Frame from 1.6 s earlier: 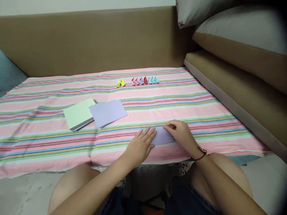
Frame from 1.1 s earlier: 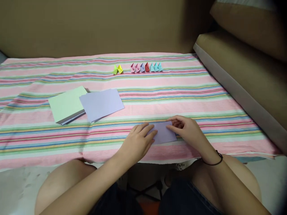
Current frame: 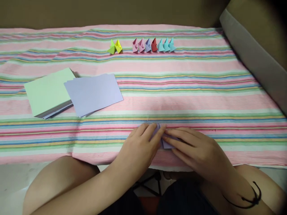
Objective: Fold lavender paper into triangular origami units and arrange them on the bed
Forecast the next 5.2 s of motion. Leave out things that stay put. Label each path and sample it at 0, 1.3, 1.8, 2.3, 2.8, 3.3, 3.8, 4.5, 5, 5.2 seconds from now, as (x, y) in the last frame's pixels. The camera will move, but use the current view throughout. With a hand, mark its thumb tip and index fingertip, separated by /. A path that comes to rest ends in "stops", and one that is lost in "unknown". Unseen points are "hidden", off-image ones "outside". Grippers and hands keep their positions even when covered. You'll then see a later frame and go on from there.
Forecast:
left hand: (158, 142)/(165, 127) (161, 143)/(165, 127) (166, 140)/(165, 127) stops
right hand: (174, 145)/(163, 138) (170, 140)/(165, 131) (170, 139)/(165, 131) (176, 139)/(168, 134) (177, 140)/(169, 131) (177, 140)/(169, 131) (176, 140)/(167, 131) (186, 138)/(180, 133) (181, 144)/(177, 135) (182, 142)/(176, 135)

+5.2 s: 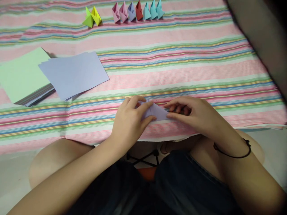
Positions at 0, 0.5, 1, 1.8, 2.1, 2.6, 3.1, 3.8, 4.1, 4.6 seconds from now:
right hand: (168, 114)/(163, 109) (169, 112)/(163, 109) (169, 113)/(159, 107) (167, 114)/(158, 106) (167, 114)/(163, 110) (169, 114)/(173, 108) (173, 112)/(175, 109) (162, 115)/(160, 113) (162, 115)/(160, 113) (164, 113)/(160, 113)

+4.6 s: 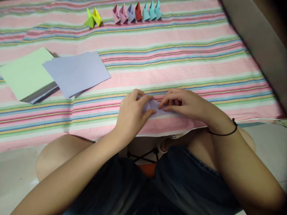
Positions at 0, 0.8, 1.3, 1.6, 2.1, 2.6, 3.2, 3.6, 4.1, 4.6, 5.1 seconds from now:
left hand: (153, 110)/(155, 98) (153, 111)/(153, 97) (152, 113)/(154, 103) (151, 113)/(152, 102) (151, 114)/(150, 99) (152, 113)/(149, 100) (151, 113)/(148, 96) (151, 113)/(150, 99) (152, 112)/(152, 99) (152, 112)/(153, 103) (152, 111)/(152, 105)
right hand: (163, 108)/(159, 109) (163, 108)/(159, 110) (163, 108)/(154, 108) (164, 107)/(152, 109) (165, 107)/(152, 109) (165, 107)/(152, 109) (163, 107)/(152, 108) (163, 107)/(150, 100) (164, 107)/(152, 105) (164, 105)/(153, 105) (174, 108)/(166, 109)

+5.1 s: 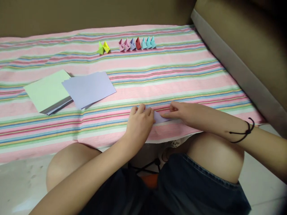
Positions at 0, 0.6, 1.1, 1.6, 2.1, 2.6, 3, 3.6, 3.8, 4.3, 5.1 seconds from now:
folded lavender paper: (155, 116) (156, 116) (149, 122) (143, 122) (143, 130) (148, 122) (141, 114) (143, 114) (144, 114) (151, 113) (154, 101)
left hand: (152, 119)/(152, 114) (153, 119)/(154, 112) (152, 114)/(154, 113) (146, 109)/(148, 112) (150, 118)/(153, 120) (143, 108)/(144, 105) (141, 99)/(142, 104) (146, 107)/(143, 108) (146, 105)/(142, 107) (144, 103)/(143, 104) (144, 104)/(148, 101)
right hand: (171, 116)/(165, 117) (185, 115)/(171, 115) (161, 113)/(158, 116) (181, 106)/(177, 109) (159, 115)/(156, 118) (176, 102)/(174, 103) (145, 105)/(153, 109) (148, 107)/(154, 112) (154, 105)/(156, 111) (157, 104)/(161, 111) (164, 98)/(165, 95)

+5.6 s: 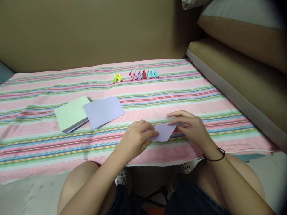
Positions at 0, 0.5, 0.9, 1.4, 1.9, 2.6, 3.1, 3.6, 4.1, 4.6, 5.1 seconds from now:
folded lavender paper: (161, 132) (165, 134) (167, 132) (166, 131) (166, 130) (166, 131) (167, 130) (167, 129) (168, 129) (167, 128) (165, 131)
left hand: (150, 136)/(160, 135) (162, 145)/(165, 147) (165, 136)/(163, 133) (161, 132)/(160, 129) (160, 132)/(160, 129) (160, 131)/(161, 128) (168, 147)/(170, 134) (169, 147)/(169, 135) (169, 146)/(169, 134) (169, 146)/(171, 135) (173, 151)/(171, 136)
right hand: (176, 122)/(169, 125) (182, 124)/(168, 125) (172, 141)/(173, 142) (172, 136)/(171, 135) (172, 135)/(170, 133) (172, 134)/(172, 133) (173, 134)/(171, 133) (173, 134)/(172, 134) (172, 134)/(172, 134) (171, 133)/(164, 129) (169, 133)/(163, 130)

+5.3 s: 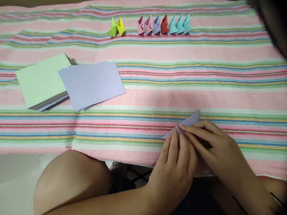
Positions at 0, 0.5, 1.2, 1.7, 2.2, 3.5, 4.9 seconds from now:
folded lavender paper: (180, 128) (180, 129) (180, 132) (180, 132) (179, 133) (177, 132) (186, 130)
left hand: (189, 160)/(191, 140) (189, 163)/(192, 141) (187, 166)/(177, 143) (173, 155)/(167, 144) (159, 135)/(162, 136) (158, 137)/(172, 134) (174, 136)/(187, 136)
right hand: (189, 134)/(179, 127) (188, 135)/(179, 127) (187, 134)/(178, 125) (185, 133)/(177, 125) (185, 132)/(176, 125) (185, 132)/(175, 125) (171, 161)/(172, 137)

